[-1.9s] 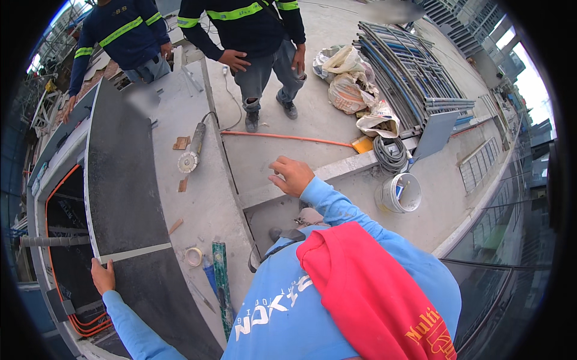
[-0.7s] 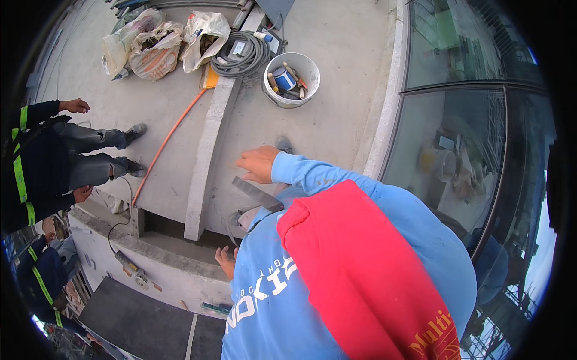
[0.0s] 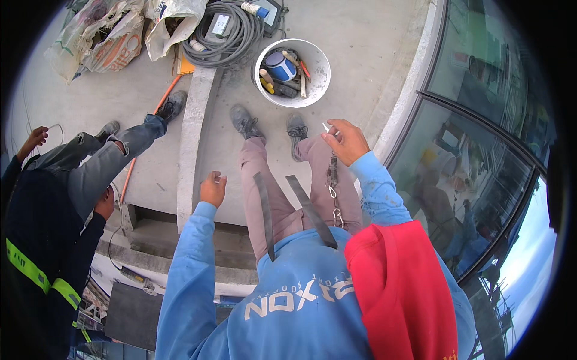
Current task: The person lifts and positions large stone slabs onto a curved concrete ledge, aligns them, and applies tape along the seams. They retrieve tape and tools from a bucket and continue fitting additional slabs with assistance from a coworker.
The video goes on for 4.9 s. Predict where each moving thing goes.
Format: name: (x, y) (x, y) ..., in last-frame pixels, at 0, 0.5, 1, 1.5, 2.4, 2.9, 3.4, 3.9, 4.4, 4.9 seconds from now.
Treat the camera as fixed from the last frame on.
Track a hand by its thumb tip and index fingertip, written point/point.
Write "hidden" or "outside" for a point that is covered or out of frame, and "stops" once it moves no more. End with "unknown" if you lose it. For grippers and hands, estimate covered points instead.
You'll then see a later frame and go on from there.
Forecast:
blue can with white lid: (280, 67) (278, 66) (290, 68) (238, 106) (199, 91) (200, 89) (196, 92) stops
checkered cloth rag: hidden hidden (277, 56) (277, 56) (277, 56) (277, 56) (277, 56) (269, 58) (291, 74) (290, 59)
scraper with worn yellowish handle: (289, 58) (289, 58) (289, 58) (289, 58) (289, 58) (289, 58) (289, 58) (289, 58) (289, 58) (267, 74)
left hand: (225, 177)/(219, 174) (304, 111)/(301, 110) (277, 115)/(272, 113) (221, 105)/(221, 104) (195, 101)/(196, 101) (202, 98)/(199, 101) (206, 108)/(201, 115) (289, 95)/(281, 89) (292, 89)/(287, 82) (292, 86)/(287, 81)
right hand: (321, 137)/(327, 123) (276, 61)/(296, 66) (294, 64)/(297, 70) (246, 110)/(244, 93) (201, 99)/(206, 79) (204, 96)/(211, 80) (230, 104)/(237, 83) (282, 68)/(279, 55) (312, 93)/(312, 93) (273, 77)/(262, 65)

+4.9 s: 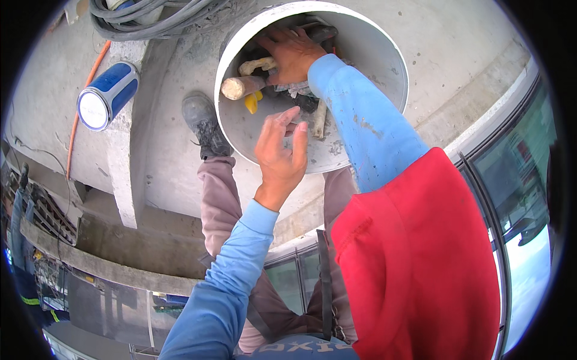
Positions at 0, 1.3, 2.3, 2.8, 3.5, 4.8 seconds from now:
checkered cloth rag: (296, 88) (296, 88) (296, 88) (300, 60) (339, 84) (339, 84)
scraper with worn yellowish handle: (258, 65) (371, 114) (353, 110) (343, 108) stops
clear plastic bottle: (317, 34) (357, 67) (360, 73) stops
left hand: (302, 126)/(296, 111) (307, 108)/(298, 100) (332, 151)/(331, 128) (335, 144)/(332, 131) (317, 140)/(318, 129) (343, 151)/(346, 117)
right hand: (271, 68)/(254, 37) (366, 90)/(376, 88) (263, 49)/(262, 42) (293, 82)/(289, 68) (258, 59)/(251, 41) (251, 94)/(257, 48)

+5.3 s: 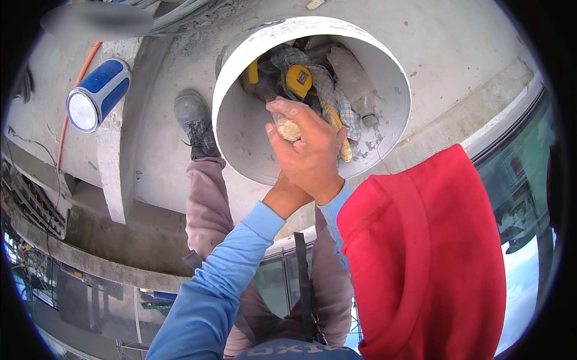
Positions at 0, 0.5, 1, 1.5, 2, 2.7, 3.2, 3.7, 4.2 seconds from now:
white plastic bucket: (312, 99) (319, 88) (337, 97) (347, 97) (352, 99) (359, 96) stops
wooden-handled mallet: (280, 115) (298, 66) (365, 73) (328, 96) (341, 124) (284, 69) (284, 69) (284, 69) hidden
left hand: (336, 169)/(340, 136) (329, 156)/(331, 137) (328, 152)/(328, 145) (329, 154)/(332, 149) (331, 144)/(335, 140) (321, 197)/(328, 195) outside (232, 296)/(227, 287) (179, 291)/(179, 285)
right hand: (271, 131)/(275, 107) (313, 70)/(328, 49) (343, 74)/(366, 61) (349, 172)/(345, 171) (372, 207)/(377, 204) (375, 215)/(392, 191) unknown

